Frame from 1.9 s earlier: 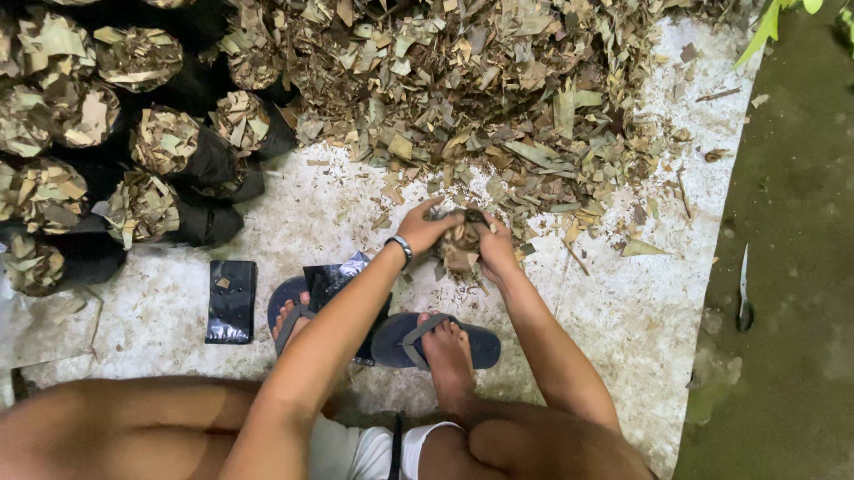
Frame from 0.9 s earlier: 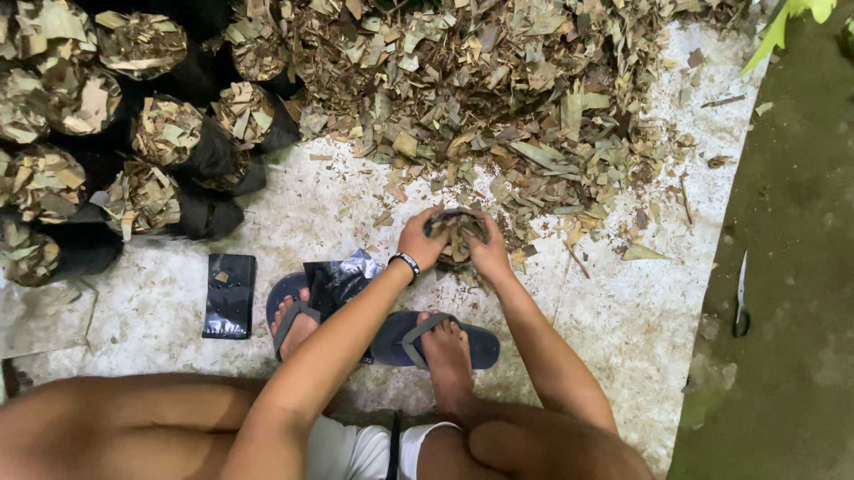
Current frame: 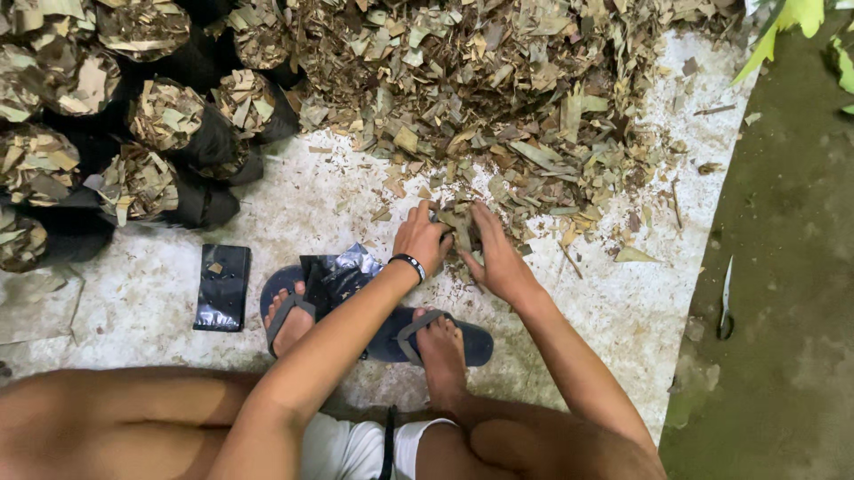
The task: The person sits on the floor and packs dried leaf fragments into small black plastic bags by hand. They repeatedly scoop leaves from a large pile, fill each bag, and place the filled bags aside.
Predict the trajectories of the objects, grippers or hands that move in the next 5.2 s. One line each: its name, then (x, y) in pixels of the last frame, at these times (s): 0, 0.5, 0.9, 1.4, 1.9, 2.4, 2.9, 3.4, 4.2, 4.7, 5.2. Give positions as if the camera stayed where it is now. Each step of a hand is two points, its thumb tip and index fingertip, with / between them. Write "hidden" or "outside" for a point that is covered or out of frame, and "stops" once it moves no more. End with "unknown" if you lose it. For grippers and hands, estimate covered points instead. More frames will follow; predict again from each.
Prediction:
left hand: (449, 242)/(447, 231) (445, 227)/(435, 211) (443, 226)/(438, 223) (444, 243)/(429, 245) (442, 236)/(431, 240) (438, 230)/(431, 230) (440, 213)/(439, 207) (442, 214)/(443, 212) (457, 233)/(453, 207) stops
right hand: (463, 254)/(476, 210) (465, 250)/(461, 231) (470, 247)/(458, 235) (456, 250)/(450, 233) (452, 242)/(456, 234) (461, 249)/(454, 228) (467, 248)/(448, 221) (457, 243)/(450, 216) (469, 252)/(474, 224) (494, 240)/(481, 222) (484, 244)/(492, 222)

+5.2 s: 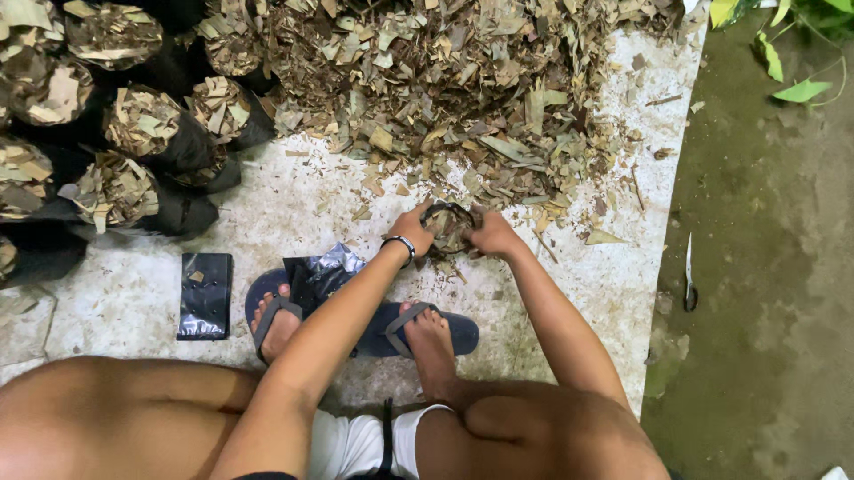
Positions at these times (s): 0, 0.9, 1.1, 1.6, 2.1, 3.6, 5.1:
small black plastic bag filled with dried leaves: (448, 229) (446, 228) (447, 228) (428, 213) (149, 275) (50, 268) (50, 268)
crumpled empty black plastic bag: (319, 277) (319, 277) (319, 277) (319, 277) (319, 277) hidden (317, 303)
left hand: (439, 228)/(431, 199) (437, 229)/(430, 201) (439, 229)/(427, 197) (417, 216)/(411, 194) (145, 276)/(147, 226) (117, 310)/(93, 314) (285, 295)/(282, 279)
right hand: (463, 234)/(469, 214) (466, 224)/(465, 217) (466, 220)/(463, 223) (442, 199)/(453, 195) (380, 208)/(379, 216) (371, 306)/(359, 292) (331, 321)/(316, 287)

